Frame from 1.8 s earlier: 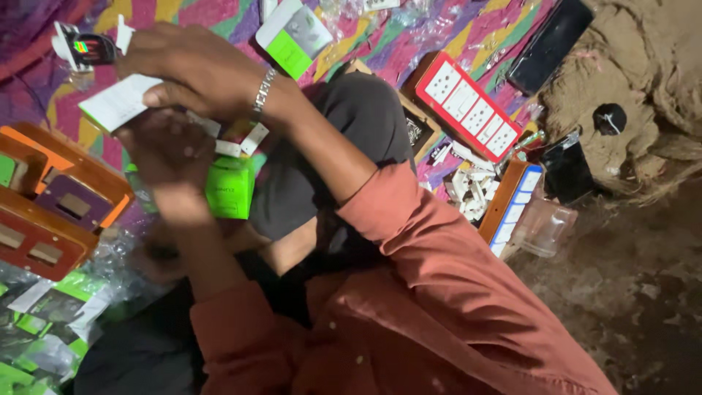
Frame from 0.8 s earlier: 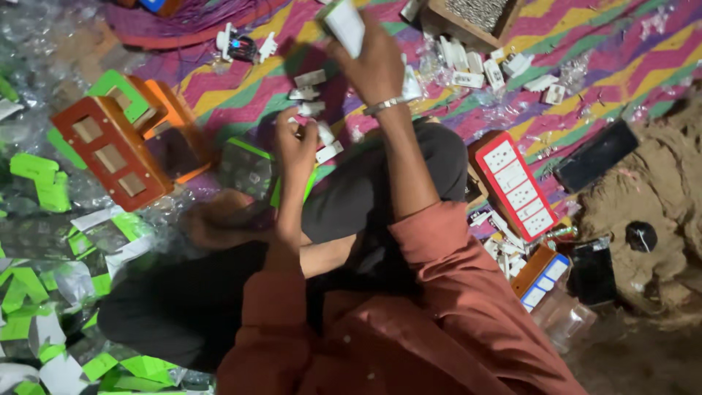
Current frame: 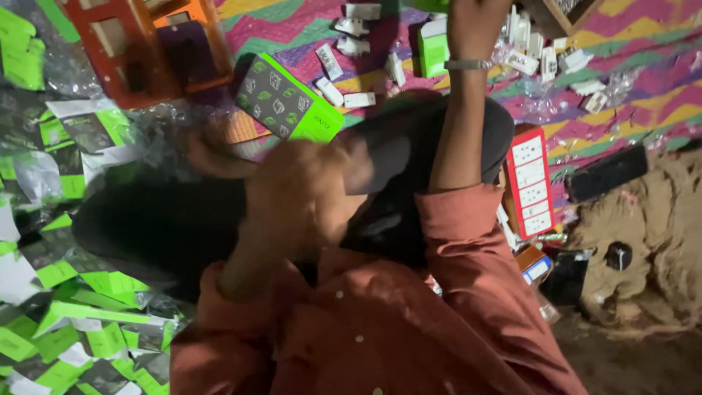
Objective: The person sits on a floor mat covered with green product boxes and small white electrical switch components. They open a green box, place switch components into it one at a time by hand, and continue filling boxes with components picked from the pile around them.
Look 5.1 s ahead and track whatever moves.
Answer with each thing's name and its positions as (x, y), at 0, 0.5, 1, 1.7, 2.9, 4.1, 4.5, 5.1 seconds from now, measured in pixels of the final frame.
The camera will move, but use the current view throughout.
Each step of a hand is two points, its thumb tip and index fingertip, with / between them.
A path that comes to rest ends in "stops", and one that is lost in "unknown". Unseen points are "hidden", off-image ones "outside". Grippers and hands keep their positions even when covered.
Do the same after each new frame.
large green and black carton: (287, 101) (287, 110) (282, 123) (284, 126) (295, 120) stops
small green and black switch box: hidden hidden hidden hidden (269, 82) (316, 34) (331, 34) (324, 32)
left hand: (354, 178)/(366, 153) (301, 116)/(292, 118) (278, 137)/(282, 98) (256, 102)/(238, 57) (292, 116)/(222, 46) (319, 61)/outside (325, 77)/(352, 24) (321, 63)/(331, 15)

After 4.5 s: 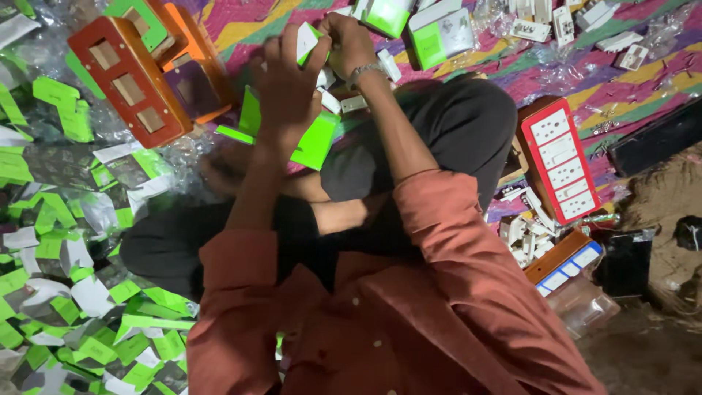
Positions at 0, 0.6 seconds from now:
left hand: (317, 87)/(327, 32) (307, 75)/(302, 29)
right hand: (308, 28)/(303, 13) (299, 66)/outside

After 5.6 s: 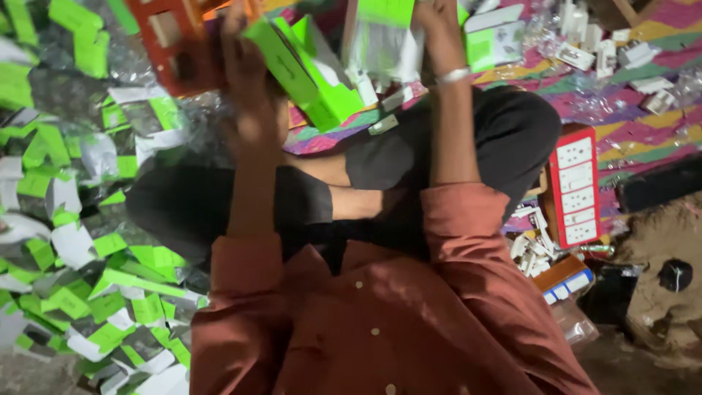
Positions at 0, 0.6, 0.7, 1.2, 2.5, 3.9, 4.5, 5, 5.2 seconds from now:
large green and black carton: (316, 77) (316, 77) (316, 77) (316, 77) (316, 77) (316, 77) (306, 75) (304, 93) (301, 85)
small green and black switch box: (280, 57) (271, 66) (276, 68) (310, 88) (343, 41) (291, 36) (274, 79) (263, 107) (263, 107)
left hand: (254, 55)/(239, 20) (267, 83)/(220, 45) (279, 86)/(239, 49) (329, 135)/(279, 84) (352, 84)/(345, 6) (321, 83)/(259, 3) (317, 129)/(308, 93) (313, 129)/(305, 121) (311, 130)/(312, 100)
right hand: (389, 12)/outside (316, 143)/(299, 124) (314, 118)/(304, 110) (334, 90)/(326, 54) (365, 32)/(364, 8) (399, 19)/(391, 15) (330, 123)/(330, 114) (343, 119)/(340, 114) (344, 119)/(336, 104)

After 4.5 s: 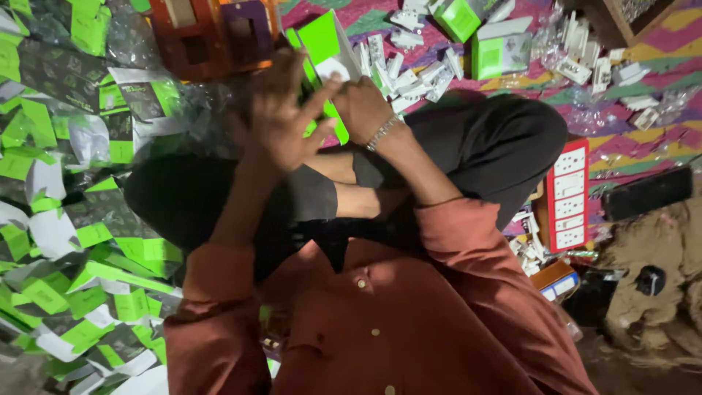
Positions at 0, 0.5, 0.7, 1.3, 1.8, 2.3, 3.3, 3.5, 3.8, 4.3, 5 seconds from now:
large green and black carton: (327, 68) (314, 87) (313, 79) (319, 57) stops
small green and black switch box: (290, 72) (275, 101) stops
small green and black switch box: hidden hidden (340, 119) (359, 62) (367, 68) (392, 46) (396, 55) (395, 43) (428, 25) (408, 34) (418, 32)
left hand: (332, 123)/(324, 87) (325, 124)/(317, 115) (323, 125)/(327, 94) (377, 101)/(336, 23) (368, 109)/(353, 23) (382, 87)/outside (370, 81)/(389, 0) (382, 80)/(389, 0) (383, 47)/(432, 21) (401, 57)/outside (390, 34)/outside
right hand: (339, 120)/(338, 111) (351, 117)/(347, 112) (353, 116)/(347, 101) (370, 88)/(365, 31) (374, 88)/(373, 33) (422, 62)/(405, 12) (427, 67)/(410, 16) (433, 64)/(422, 18) (467, 25)/(473, 21) (434, 33)/(441, 27) (446, 24)/(451, 15)

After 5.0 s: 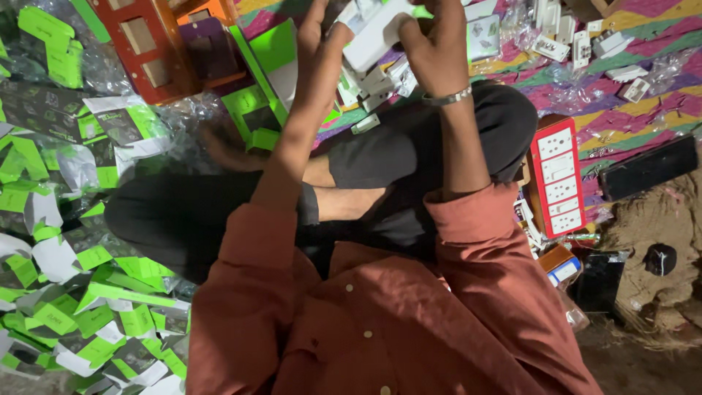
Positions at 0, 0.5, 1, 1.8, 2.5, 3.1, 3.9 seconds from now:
small green and black switch box: (373, 27) (368, 29) (389, 27) (398, 17) outside outside (358, 4)
left hand: (345, 34)/outside (335, 58)/outside (344, 42)/(363, 10) (391, 44)/outside (405, 12)/outside outside outside
right hand: (399, 16)/(403, 7) (407, 17)/(412, 24) (424, 23)/(426, 3) (416, 2)/outside outside outside (377, 39)/(382, 5)

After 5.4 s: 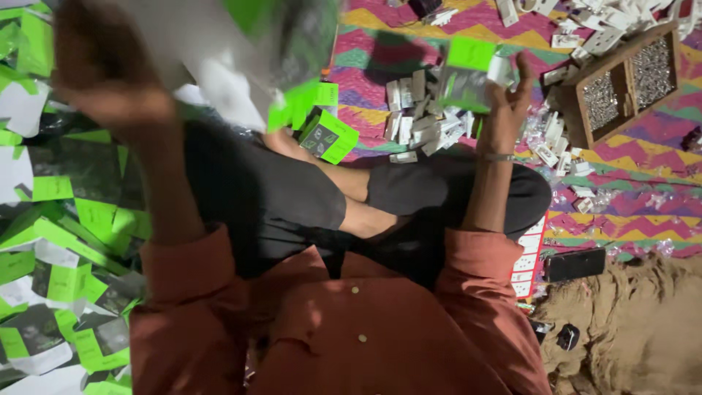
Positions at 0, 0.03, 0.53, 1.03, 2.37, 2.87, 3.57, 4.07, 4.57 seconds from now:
small green and black switch box: (505, 126) (505, 126) (505, 126) (505, 126) (505, 126) (505, 126) (487, 125) (517, 37) hidden
large green and black carton: (225, 55) (205, 50) (185, 45) (234, 7) (149, 31) (153, 28) (158, 49) (198, 42) (197, 61)
small green and black switch box: (329, 136) (329, 136) (305, 149) (291, 142) hidden hidden hidden hidden hidden
small green and black switch box: (472, 75) (464, 82) (300, 96) (291, 87) hidden hidden hidden hidden hidden
left hand: (127, 36)/(100, 13) (104, 36)/(81, 15) (127, 38)/(131, 28) (156, 14)/outside (116, 44)/(131, 17) (115, 52)/(139, 41) (122, 58)/(133, 32) (146, 27)/(150, 22) (152, 39)/(139, 24)
right hand: (484, 89)/(504, 57) (476, 90)/(494, 57) (305, 130)/(326, 59) (300, 113)/(296, 86) (390, 65)/(404, 27) unknown

